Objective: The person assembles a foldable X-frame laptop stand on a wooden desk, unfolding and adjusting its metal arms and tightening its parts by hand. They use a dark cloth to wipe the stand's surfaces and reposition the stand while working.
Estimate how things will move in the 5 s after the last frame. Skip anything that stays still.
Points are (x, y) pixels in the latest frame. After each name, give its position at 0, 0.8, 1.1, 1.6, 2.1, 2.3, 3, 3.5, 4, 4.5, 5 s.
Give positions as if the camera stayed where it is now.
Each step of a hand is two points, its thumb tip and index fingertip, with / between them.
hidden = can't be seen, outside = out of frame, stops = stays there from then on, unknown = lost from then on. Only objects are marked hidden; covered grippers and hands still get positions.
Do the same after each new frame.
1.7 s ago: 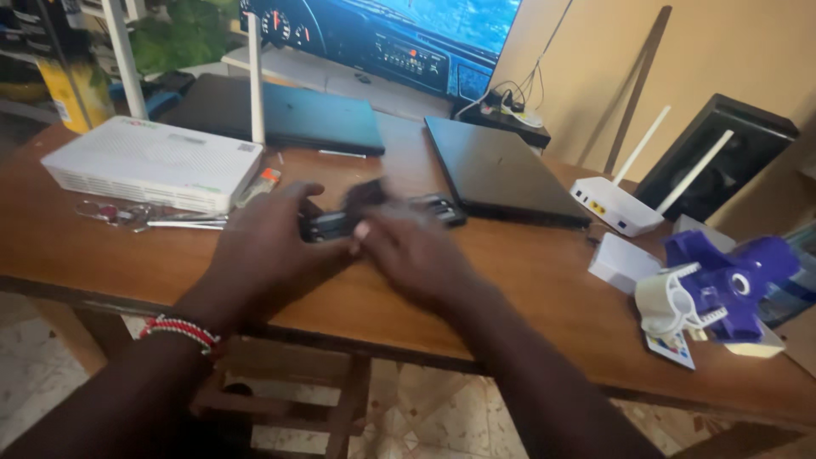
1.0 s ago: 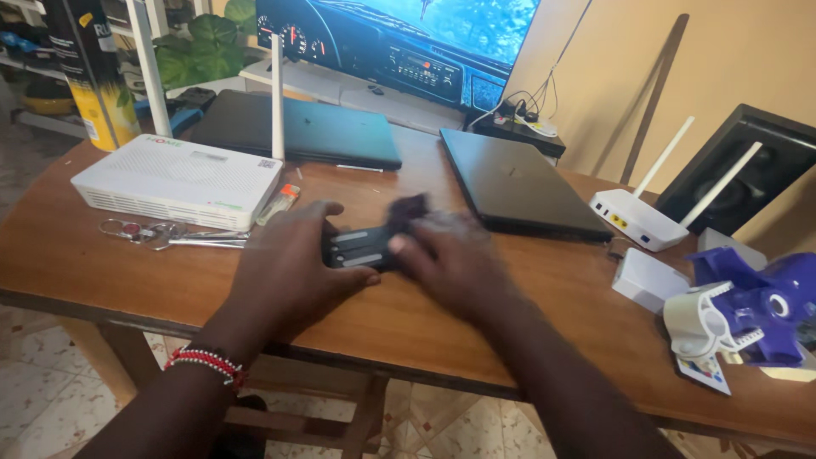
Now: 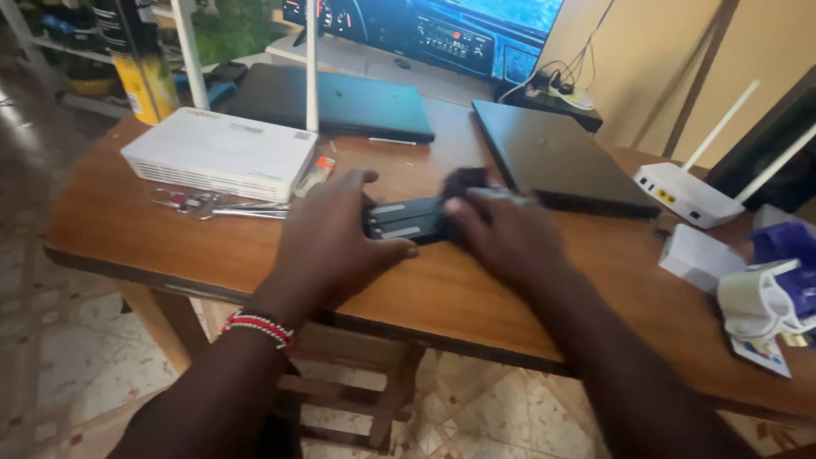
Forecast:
black foldable laptop stand: (423, 219) (442, 213) (429, 221) (450, 198) (429, 198) (424, 197) (441, 213) (445, 217) (440, 209) (436, 203) (432, 198)
dark cloth: (462, 189) (413, 208) (476, 198) (458, 190) (413, 210) (413, 203) (463, 216) (458, 204) (454, 228) (443, 209) (438, 180)
left hand: (411, 251)/(370, 178) (398, 229)/(376, 209) (391, 216)/(374, 215) (430, 198)/(423, 203) (388, 187)/(420, 193) (387, 187)/(417, 195) (436, 243)/(432, 192) (455, 268)/(431, 196) (464, 261)/(424, 187) (476, 288)/(435, 209) (486, 282)/(465, 209)
right hand: (443, 207)/(454, 200) (428, 232)/(419, 227) (475, 213)/(476, 198) (444, 213)/(446, 180) (420, 242)/(406, 203) (423, 233)/(400, 213) (462, 251)/(456, 223) (457, 220)/(450, 207) (465, 244)/(444, 240) (443, 229)/(430, 208) (425, 194)/(422, 166)

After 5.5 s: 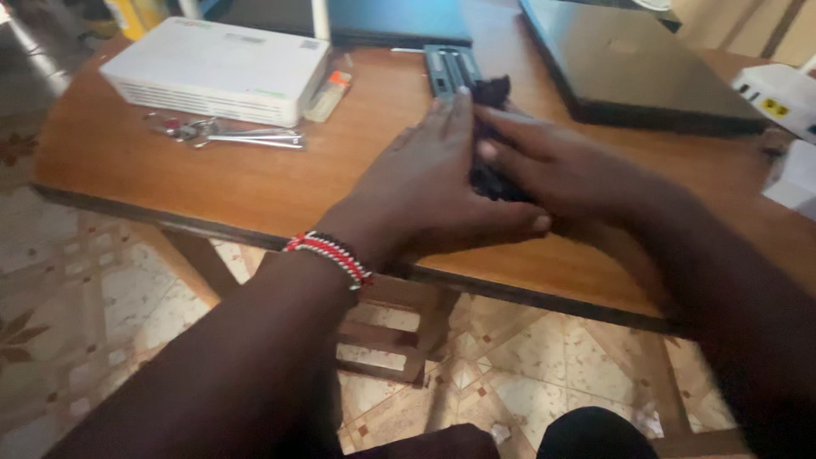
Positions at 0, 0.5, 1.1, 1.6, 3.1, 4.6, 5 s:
black foldable laptop stand: (469, 117) (462, 115) (459, 112) (463, 117) (467, 117) (488, 156) (501, 143)
dark cloth: (490, 121) (483, 124) (480, 127) (484, 127) (525, 117) (450, 114) (468, 99)
left hand: (539, 228)/(451, 95) (524, 235)/(438, 97) (522, 234)/(437, 91) (519, 230)/(436, 92) (521, 184)/(462, 100) (378, 112)/(418, 106) (424, 104)/(434, 99)
right hand: (497, 148)/(481, 111) (479, 168)/(474, 116) (483, 165)/(467, 111) (487, 176)/(474, 120) (535, 132)/(512, 107) (422, 219)/(435, 118) (443, 182)/(459, 100)

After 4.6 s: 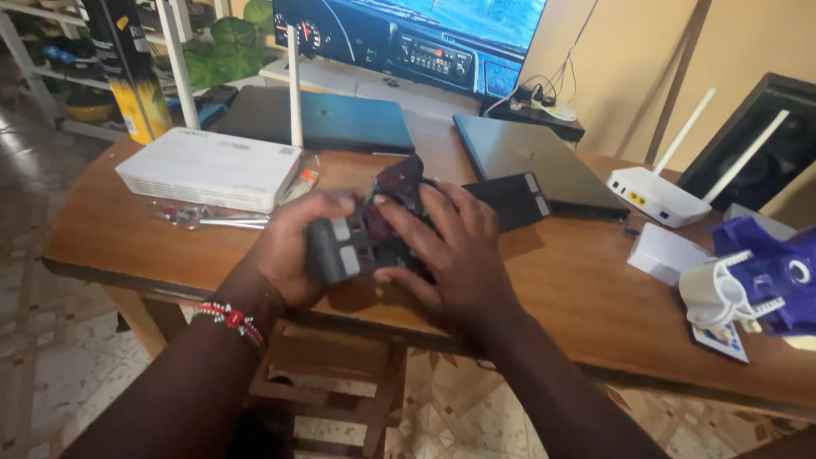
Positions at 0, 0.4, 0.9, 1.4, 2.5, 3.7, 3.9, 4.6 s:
black foldable laptop stand: (427, 227) (438, 217) (442, 220) (447, 223) (434, 225) (420, 224) (432, 225) (428, 224)
dark cloth: (396, 198) (411, 186) (398, 201) (400, 203) (408, 202) (440, 197) (418, 211) (483, 204)
left hand: (344, 196)/(375, 191) (378, 190)/(387, 185) (367, 178)/(379, 192) (379, 191)/(390, 196) (362, 193)/(366, 205) (366, 194)/(373, 204) (369, 190)/(369, 202) (363, 193)/(364, 200)
right hand: (377, 275)/(385, 201) (395, 246)/(404, 187) (412, 220)/(411, 206) (395, 233)/(402, 202) (408, 220)/(420, 198) (426, 223)/(428, 204) (420, 217)/(431, 210) (466, 211)/(481, 204)

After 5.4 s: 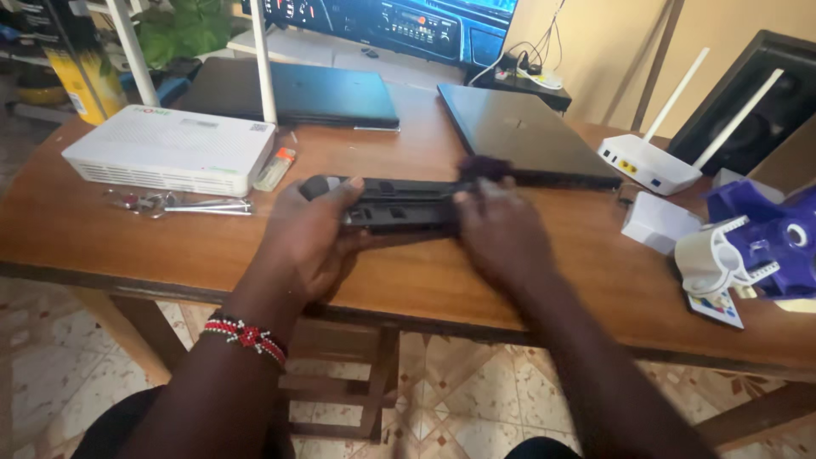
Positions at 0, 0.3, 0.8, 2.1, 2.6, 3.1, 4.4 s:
dark cloth: (481, 176) (415, 191) (385, 199) (497, 182) (464, 189) (406, 199) (488, 184)
right hand: (452, 193)/(457, 185) (419, 205)/(431, 207) (389, 213)/(400, 197) (484, 187)/(492, 204) (462, 198)/(470, 215) (414, 212)/(423, 215) (474, 186)/(481, 193)

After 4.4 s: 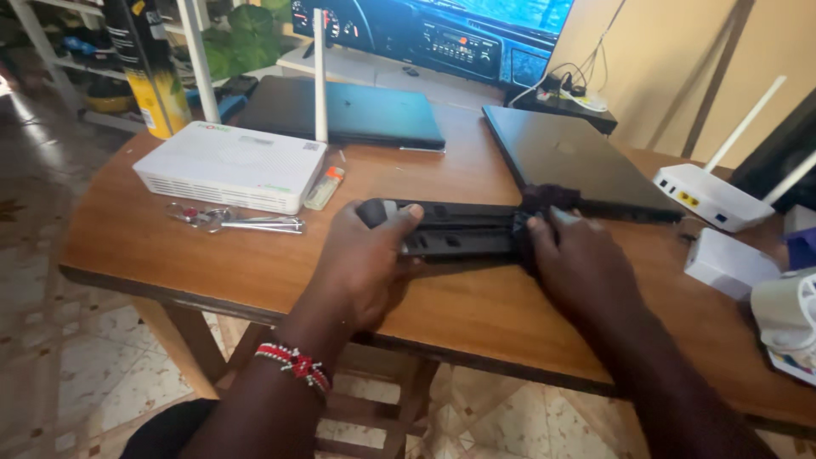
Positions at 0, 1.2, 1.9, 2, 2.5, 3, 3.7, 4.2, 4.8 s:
black foldable laptop stand: (472, 231) (470, 231) (471, 235) (472, 236) (467, 234) (470, 235) (471, 234) (466, 231) (479, 208)
dark cloth: (538, 210) (528, 205) (451, 224) (447, 235) (435, 227) (442, 220) (480, 222) (513, 235) (529, 215)
left hand: (414, 210)/(410, 218) (418, 204)/(407, 216) (409, 210)/(403, 215) (408, 212)/(396, 216) (415, 201)/(409, 208) (411, 206)/(408, 215) (406, 205)/(401, 212) (404, 210)/(396, 205) (344, 178)/(404, 183)
right hand: (525, 213)/(529, 219) (515, 215)/(523, 214) (463, 245)/(470, 229) (454, 258)/(459, 241) (439, 253)/(446, 224) (447, 239)/(451, 216) (477, 240)/(491, 228) (517, 262)/(529, 244) (527, 254)/(532, 210)

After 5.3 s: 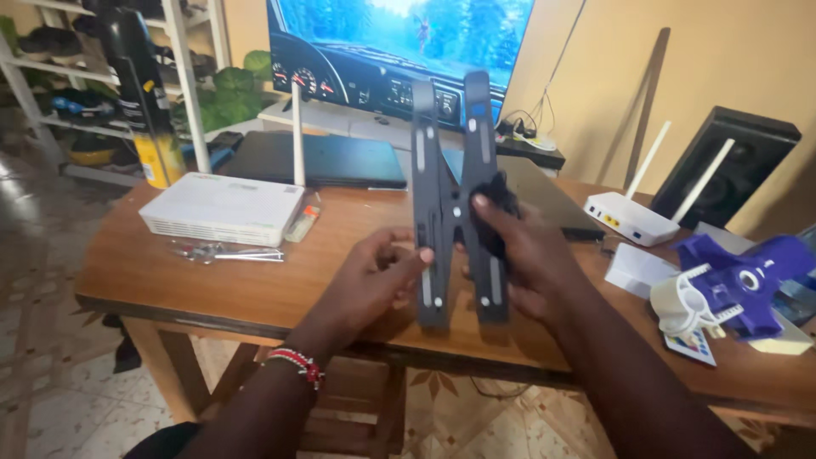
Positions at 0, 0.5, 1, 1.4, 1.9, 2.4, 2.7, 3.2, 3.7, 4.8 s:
black foldable laptop stand: (456, 210) (460, 233) (450, 248) (430, 255) (414, 254) (423, 258) (419, 263) (421, 257) stops
dark cloth: (497, 210) (516, 240) (515, 249) (511, 259) (483, 232) (419, 243) (400, 234) (398, 242) (391, 221) (396, 225)
left hand: (424, 255)/(425, 245) (415, 264)/(394, 243) (409, 266)/(379, 257) (393, 251)/(367, 220) (384, 257)/(377, 234) (398, 250)/(384, 217) (402, 249)/(389, 218) (388, 238)/(380, 215) (370, 236)/(371, 190) (401, 233)/(378, 194)
right hand: (477, 199)/(467, 206) (507, 240)/(497, 242) (499, 253)/(500, 259) (496, 263)/(504, 249) (474, 249)/(496, 217) (429, 260)/(427, 255) (408, 260)/(389, 234) (409, 268)/(400, 259) (401, 237)/(385, 219) (424, 235)/(423, 223)

